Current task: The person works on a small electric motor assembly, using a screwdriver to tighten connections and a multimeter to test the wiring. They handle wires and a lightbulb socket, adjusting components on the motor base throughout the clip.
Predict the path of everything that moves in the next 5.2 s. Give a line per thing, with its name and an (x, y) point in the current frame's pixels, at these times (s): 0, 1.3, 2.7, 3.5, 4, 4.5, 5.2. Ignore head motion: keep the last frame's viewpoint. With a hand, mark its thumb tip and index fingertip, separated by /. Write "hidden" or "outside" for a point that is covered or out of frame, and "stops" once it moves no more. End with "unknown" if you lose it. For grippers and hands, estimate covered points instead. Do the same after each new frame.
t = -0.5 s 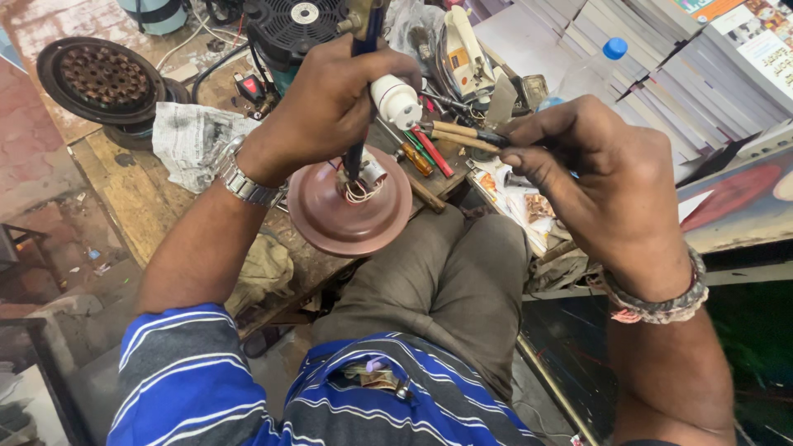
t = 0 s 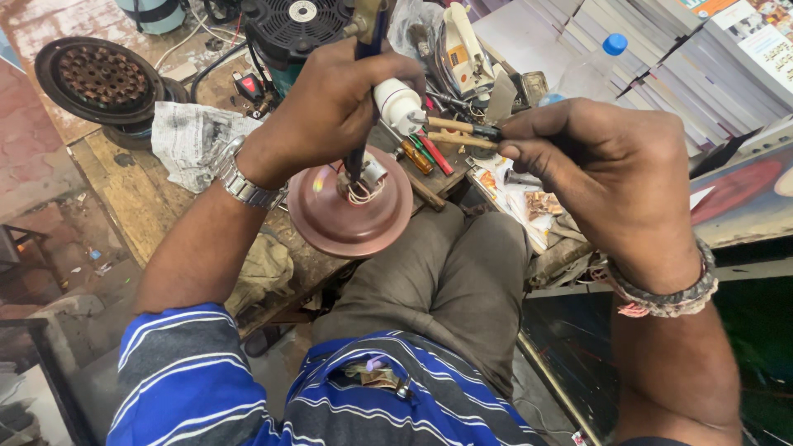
white bulb socket: (399, 104) (404, 114) (400, 116) (364, 121) (371, 116) (377, 112) (388, 105)
left hand: (381, 85)/(416, 69) (392, 96)/(420, 83) (394, 96)/(419, 82) (378, 122)/(407, 92) (433, 105)/(456, 70) (367, 115)/(380, 86) (362, 98)/(385, 87)
right hand: (514, 145)/(515, 128) (523, 150)/(530, 138) (517, 148)/(527, 137) outside outside (715, 445)/outside (506, 278)/(502, 273)

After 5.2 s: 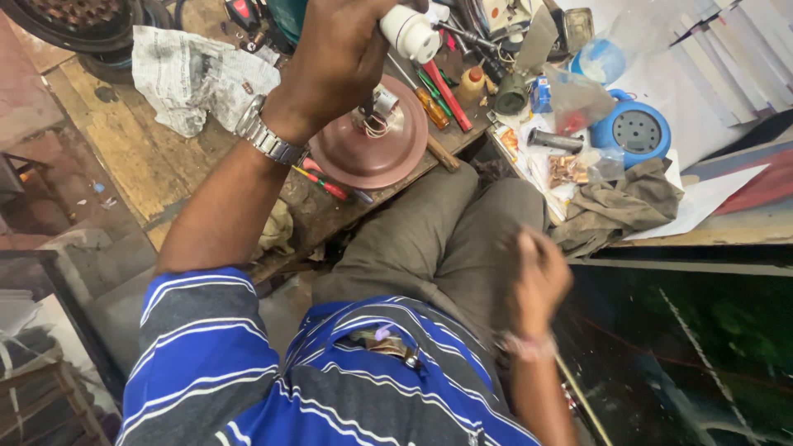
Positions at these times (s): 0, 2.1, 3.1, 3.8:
reddish-brown round base with dark rod: (369, 131) hidden (193, 150) (193, 150)
blue-handled long-nose pliers: (359, 193) (359, 193) (347, 149) (385, 129)
red-handled pliers: hidden (298, 166) (322, 145) (361, 116)
red and yellow screwdriver: (317, 181) (317, 181) (309, 149) (354, 133)
right hand: (526, 239)/(522, 232) (372, 208)/(373, 202) (353, 191)/(346, 166) (443, 149)/(441, 138)

